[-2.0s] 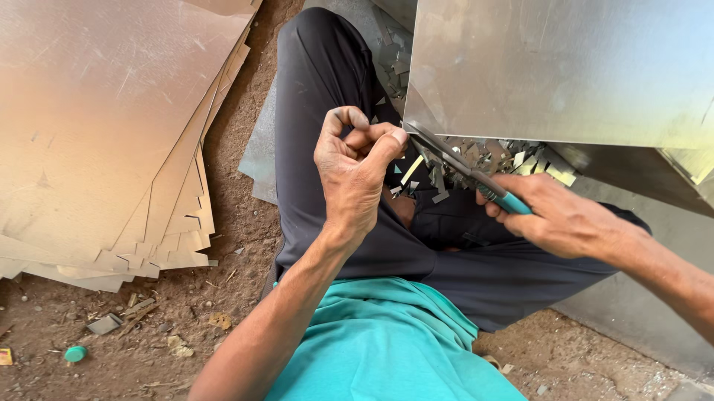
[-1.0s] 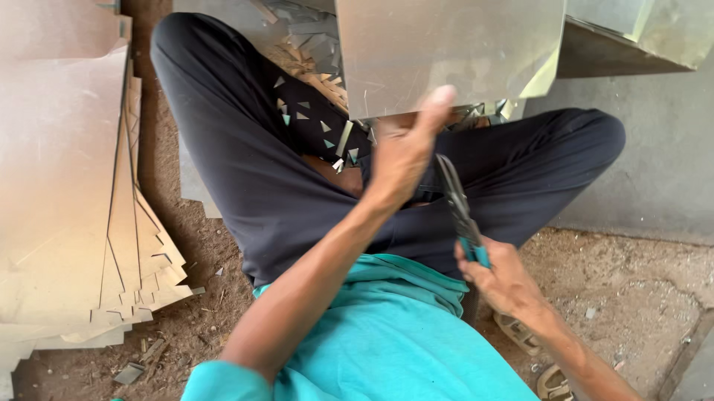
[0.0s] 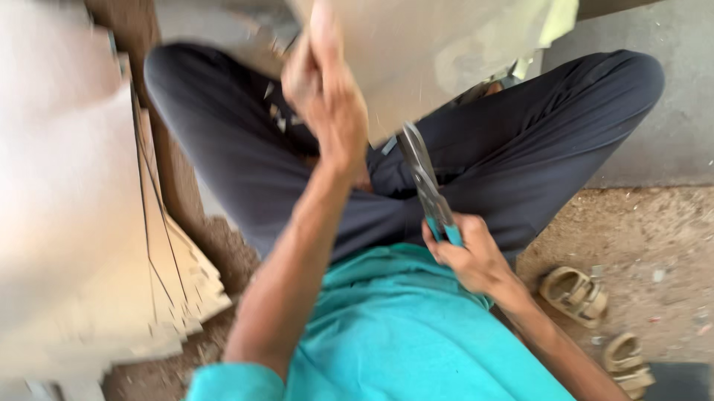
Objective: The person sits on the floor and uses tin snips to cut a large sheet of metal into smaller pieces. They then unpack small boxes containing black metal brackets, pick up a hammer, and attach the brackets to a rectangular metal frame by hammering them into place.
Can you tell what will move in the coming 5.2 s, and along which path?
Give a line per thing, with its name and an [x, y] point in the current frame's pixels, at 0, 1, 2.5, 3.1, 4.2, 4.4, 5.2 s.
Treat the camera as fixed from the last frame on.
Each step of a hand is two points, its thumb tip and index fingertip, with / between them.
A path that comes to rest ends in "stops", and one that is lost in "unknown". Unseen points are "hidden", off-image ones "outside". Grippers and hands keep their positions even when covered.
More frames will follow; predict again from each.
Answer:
tin snips with teal handles: [427, 187] [484, 166] [412, 157] [497, 180] [493, 160] [488, 171] [478, 146]
plain metal sheet: [430, 56] [374, 35] [383, 44] [385, 25] outside outside [364, 14]
left hand: [323, 20]/[342, 61] [491, 90]/[488, 81] [359, 137]/[354, 136] [404, 54]/[390, 33] [523, 71]/[512, 65] [496, 80]/[481, 70] [489, 91]/[478, 82]
right hand: [437, 247]/[427, 239] [465, 226]/[454, 222] [444, 205]/[439, 203] [488, 244]/[472, 235] [475, 222]/[456, 199] [479, 233]/[458, 202] [463, 216]/[448, 211]

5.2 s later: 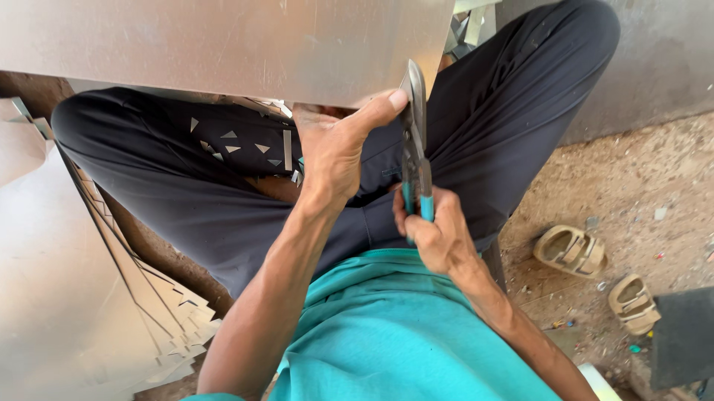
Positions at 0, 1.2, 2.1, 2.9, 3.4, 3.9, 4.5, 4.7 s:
tin snips with teal handles: [416, 145] [468, 141] [453, 177] [337, 164] [388, 175] [412, 167] [412, 166] [429, 190]
plain metal sheet: [229, 47] [305, 75] [187, 29] [246, 75] [201, 90] [260, 84] [202, 80] [206, 90]
left hand: [398, 101]/[386, 89] [365, 145]/[332, 140] [138, 131]/[182, 105] [213, 162]/[210, 147] [223, 118]/[278, 142] [366, 113]/[378, 106] [345, 103]/[339, 111] [372, 126]/[357, 122]
right hand: [410, 225]/[397, 219] [520, 185]/[489, 161] [481, 225]/[474, 225] [375, 231]/[359, 213] [412, 236]/[392, 213] [406, 250]/[388, 200] [434, 224]/[434, 212] [429, 249]/[426, 247]

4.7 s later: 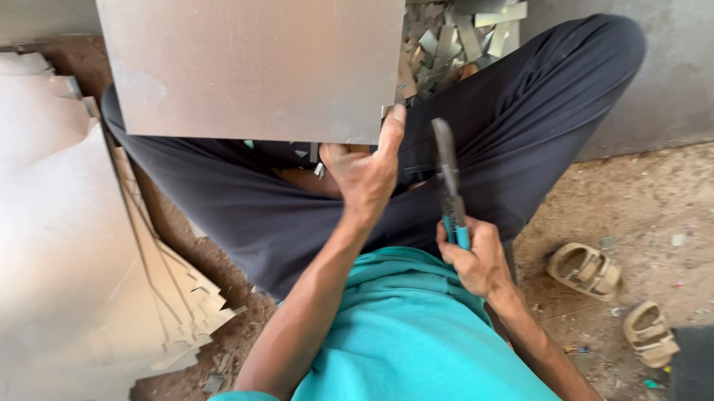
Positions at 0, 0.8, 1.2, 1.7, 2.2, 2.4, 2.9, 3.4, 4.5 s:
tin snips with teal handles: [450, 187] [461, 170] [428, 190] [357, 182] [465, 175] [479, 211] [390, 206] [419, 212] [347, 201]
plain metal sheet: [257, 67] [310, 58] [308, 55] [367, 22] [401, 31] [391, 44] [467, 51] [452, 27] [90, 248]
left hand: [404, 113]/[389, 108] [465, 109]/[464, 103] [362, 103]/[368, 98] [260, 181]/[224, 135] [367, 157]/[367, 143] [327, 150]/[325, 141] [331, 172]/[324, 155] [317, 118]/[311, 106] outside
right hand: [447, 244]/[443, 243] [436, 238]/[424, 220] [428, 265]/[409, 238] [404, 234]/[379, 209] [499, 237]/[490, 225] [505, 273]/[487, 252] [421, 272]/[400, 247] [442, 263]/[437, 259] [374, 263]/[364, 257]

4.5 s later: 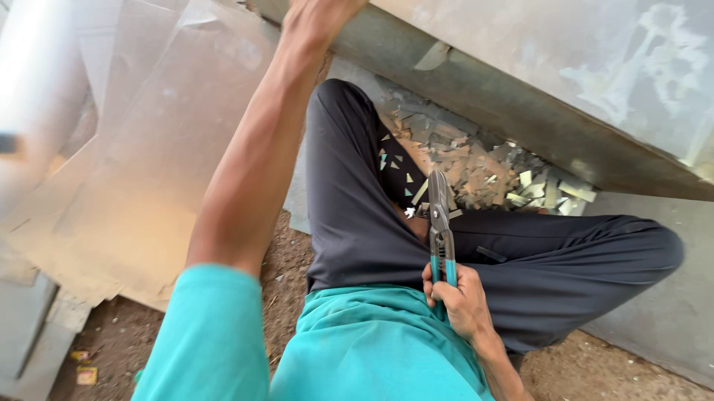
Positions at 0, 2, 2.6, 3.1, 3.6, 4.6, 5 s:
tin snips with teal handles: [441, 232] [518, 286] [515, 280] [520, 281] [501, 245] [548, 254] [544, 257]
metal sheet with whitish patch: [580, 61] hidden [563, 129] [570, 159] [566, 159] [495, 138] [493, 142]
right hand: [436, 288]/[426, 281] [512, 337]/[501, 328] [506, 329]/[496, 321] [504, 330]/[494, 316] [489, 291]/[480, 277] [525, 299]/[515, 276] [523, 300]/[511, 290]

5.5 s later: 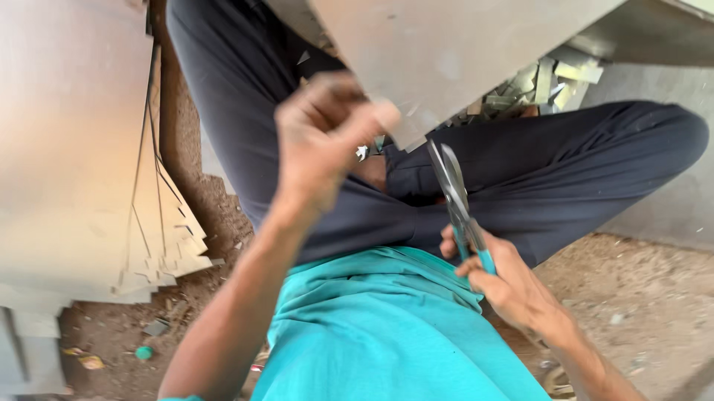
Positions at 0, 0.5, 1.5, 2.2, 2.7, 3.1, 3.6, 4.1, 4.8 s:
tin snips with teal handles: [460, 209] [438, 180] [470, 208] [529, 180] [522, 184] [513, 182] [507, 184] [512, 234] [515, 238]
metal sheet with whitish patch: [452, 53] [441, 47] [442, 46] [465, 0] [462, 9] [438, 4] [429, 6] [408, 19] [425, 40]
left hand: [379, 106]/[367, 102] [386, 136]/[382, 132] [371, 122]/[369, 93] [569, 123]/[555, 116] [565, 114]/[556, 107] [550, 127]/[536, 116] [543, 129]/[535, 116] [528, 162]/[515, 130] [494, 128]/[501, 129]
right hand: [474, 274]/[445, 233] [459, 253]/[427, 203] [472, 265]/[462, 258] [492, 243]/[481, 207] [485, 250]/[471, 222] [489, 255]/[472, 214] [486, 254]/[471, 241] [501, 296]/[482, 269] [517, 301]/[500, 279]

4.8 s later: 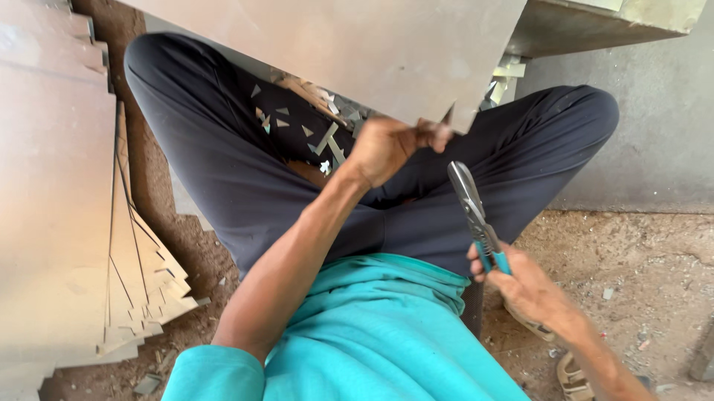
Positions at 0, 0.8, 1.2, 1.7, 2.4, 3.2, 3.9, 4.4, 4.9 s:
tin snips with teal handles: [477, 221] [507, 157] [507, 190] [429, 185] [450, 159] [470, 182] [461, 184] [471, 206] [468, 198]
metal sheet with whitish patch: [351, 53] [382, 66] [392, 54] [400, 49] [397, 54] [370, 73] [344, 58] [356, 54] [401, 79]
left hand: [427, 119]/[435, 119] [446, 137]/[407, 116] [384, 67]/[382, 54] [325, 110]/[315, 84] [376, 119]/[354, 87] [459, 117]/[463, 115] [451, 108]/[436, 107] [431, 148]/[421, 132] [482, 145]/[483, 138]
right hand: [490, 278]/[472, 262] [552, 192]/[539, 185] [528, 231]/[531, 229] [455, 247]/[433, 229] [477, 212]/[469, 209] [460, 250]/[443, 208] [479, 229]/[477, 227] [458, 265]/[442, 247] [445, 256]/[433, 238]

